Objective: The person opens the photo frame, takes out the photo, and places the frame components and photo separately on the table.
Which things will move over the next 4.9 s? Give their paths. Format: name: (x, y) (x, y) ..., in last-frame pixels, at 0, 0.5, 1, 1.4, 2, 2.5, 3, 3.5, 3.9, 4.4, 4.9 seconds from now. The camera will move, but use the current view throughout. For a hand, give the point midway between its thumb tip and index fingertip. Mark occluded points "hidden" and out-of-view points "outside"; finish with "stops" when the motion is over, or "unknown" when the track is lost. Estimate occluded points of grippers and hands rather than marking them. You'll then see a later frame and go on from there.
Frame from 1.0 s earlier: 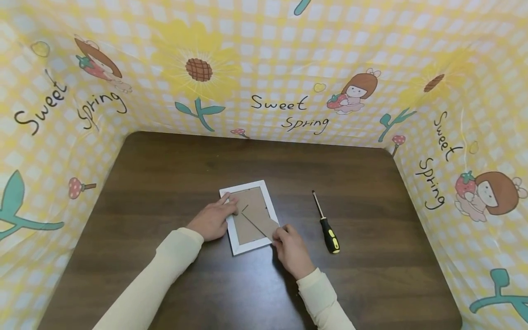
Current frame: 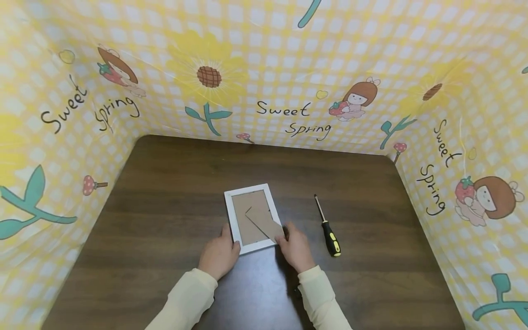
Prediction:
white picture frame: (254, 218) (254, 219) (252, 213) (252, 213) (252, 211) (253, 206) (254, 203) stops
brown backing board with stand: (254, 217) (254, 218) (252, 213) (252, 213) (253, 211) (253, 206) stops
left hand: (224, 232) (227, 234) (225, 229) (223, 228) (223, 224) (222, 222) (224, 231) (225, 226) (224, 226) (222, 224) (222, 217)
right hand: (270, 231) (268, 236) (266, 235) (264, 232) (261, 234) (261, 231) (263, 228) (264, 226) (265, 230) (263, 235) (259, 235)

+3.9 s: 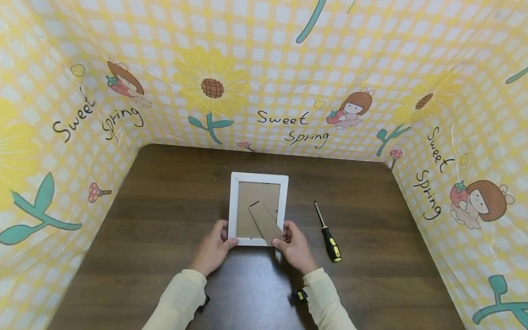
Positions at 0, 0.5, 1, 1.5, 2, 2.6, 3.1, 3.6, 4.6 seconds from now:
white picture frame: (257, 209) (256, 210) (256, 208) (257, 200) (259, 199) (262, 198) (265, 198) (262, 203) (281, 229)
brown backing board with stand: (257, 210) (256, 210) (255, 208) (257, 202) (258, 200) (260, 199) (262, 200) (260, 204) (277, 230)
left hand: (226, 231) (224, 229) (223, 223) (219, 218) (224, 223) (238, 224) (241, 224) (237, 224) (248, 239)
right hand: (267, 234) (264, 239) (261, 239) (258, 235) (258, 234) (258, 233) (254, 235) (268, 220) (278, 187)

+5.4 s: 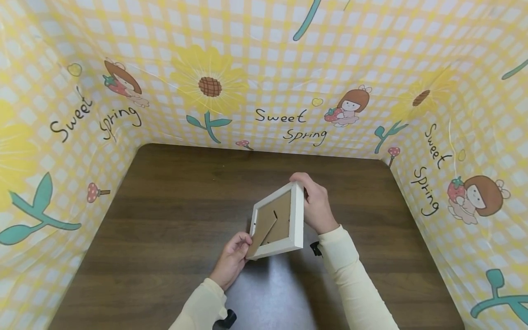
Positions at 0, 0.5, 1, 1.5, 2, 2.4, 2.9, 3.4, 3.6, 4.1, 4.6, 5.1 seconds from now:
white picture frame: (276, 221) (274, 215) (275, 213) (278, 211) (279, 211) (277, 211) (270, 209) (266, 205) (265, 205) (266, 203) (270, 201) (279, 210)
brown backing board with stand: (272, 221) (271, 215) (272, 211) (272, 210) (273, 211) hidden hidden hidden hidden hidden hidden hidden
potted plant photo: hidden hidden hidden hidden hidden (275, 218) (268, 211) (265, 206) (265, 205) (267, 204) (271, 201) (279, 211)
left hand: (243, 242) (235, 233) (239, 239) (244, 233) (245, 233) (244, 235) (237, 233) (236, 231) (235, 231) (236, 229) (240, 226) (250, 234)
right hand: (283, 183) (291, 182) (295, 182) (299, 182) (299, 183) (300, 186) (290, 185) (283, 187) (282, 190) (283, 197) (286, 199) (293, 208)

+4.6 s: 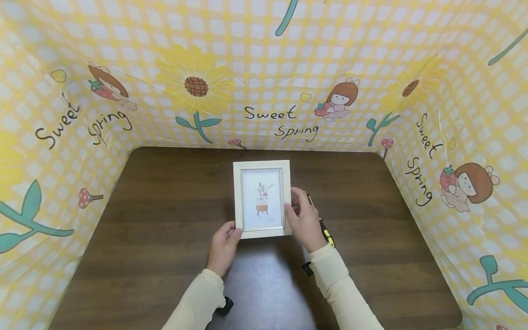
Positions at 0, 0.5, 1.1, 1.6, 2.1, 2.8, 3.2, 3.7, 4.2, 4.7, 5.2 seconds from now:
white picture frame: (262, 199) (272, 208) (277, 221) (279, 227) (279, 230) (281, 231) (282, 231) (282, 232) (276, 224) (262, 210) (259, 208)
potted plant photo: (262, 199) (273, 209) (278, 221) (280, 227) (281, 229) (282, 230) (283, 230) (279, 242) stops
left hand: (233, 225) (244, 232) (250, 244) (253, 248) (250, 228) (251, 229) (252, 228) (253, 227) (249, 218) (238, 211) (229, 199)
right hand: (278, 196) (285, 205) (290, 219) (291, 225) (291, 228) (292, 229) (291, 227) (291, 229) (287, 219) (268, 234) (268, 235)

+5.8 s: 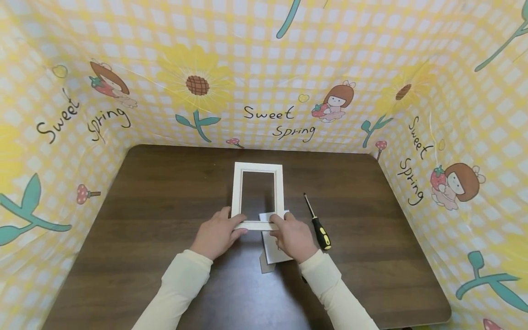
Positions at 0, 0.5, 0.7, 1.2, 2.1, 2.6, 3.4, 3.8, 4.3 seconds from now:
white picture frame: (257, 195) (253, 188) (252, 186) (252, 183) (248, 185) stops
black and yellow screwdriver: (317, 223) (317, 223) (317, 223) (317, 223) (317, 223) (317, 223) (311, 212) (321, 217) (353, 225)
left hand: (239, 225) (232, 216) (231, 213) (232, 205) (229, 205) (230, 203) (223, 198) stops
right hand: (263, 226) (257, 218) (257, 213) (259, 206) (254, 204) (253, 202) (302, 215) (313, 225) (343, 232)

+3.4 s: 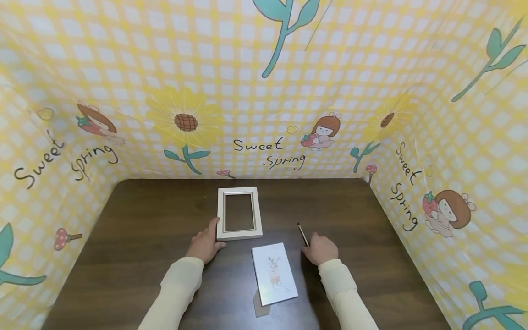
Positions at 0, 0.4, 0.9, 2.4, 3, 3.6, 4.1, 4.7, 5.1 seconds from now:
black and yellow screwdriver: (306, 241) (317, 246) (349, 253) (353, 262) stops
clear cover sheet: (274, 273) (274, 273) (274, 273) (274, 272) (275, 261) (274, 234) (277, 229) (285, 221) (291, 215)
left hand: (214, 229) (212, 229) (212, 229) (251, 272) (252, 260) (246, 243) (249, 247) (258, 244) (265, 237)
right hand: (297, 244) (309, 254) (341, 261) (276, 270) (281, 256) (282, 244) (282, 246) (289, 241) (296, 233)

